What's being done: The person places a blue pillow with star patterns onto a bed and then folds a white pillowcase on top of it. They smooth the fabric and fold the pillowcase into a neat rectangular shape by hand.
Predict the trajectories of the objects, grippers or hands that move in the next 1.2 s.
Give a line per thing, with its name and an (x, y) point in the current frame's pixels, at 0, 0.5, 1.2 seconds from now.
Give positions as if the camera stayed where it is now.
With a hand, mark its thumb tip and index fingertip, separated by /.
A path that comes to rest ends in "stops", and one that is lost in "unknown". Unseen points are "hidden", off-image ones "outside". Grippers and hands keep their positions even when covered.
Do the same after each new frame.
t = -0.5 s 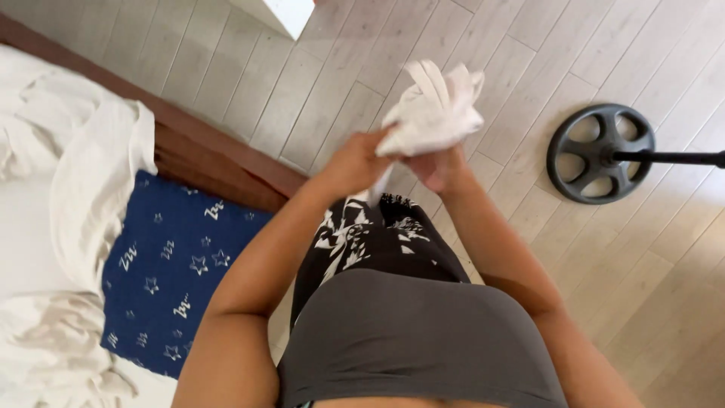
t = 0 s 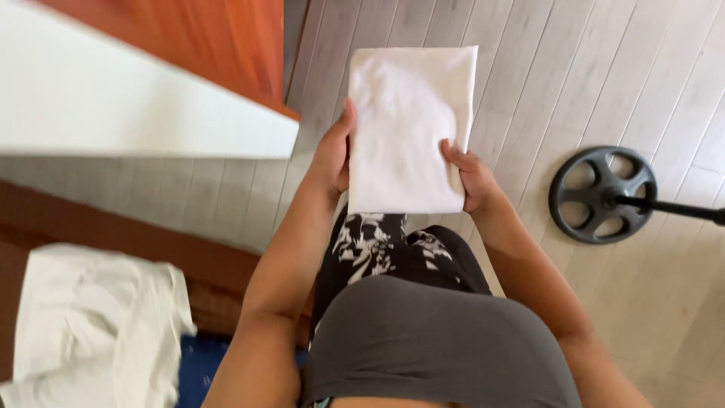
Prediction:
white pillowcase: (410, 129) outside outside
left hand: (352, 101)/(385, 96) outside outside
right hand: (446, 144)/(430, 146) outside outside

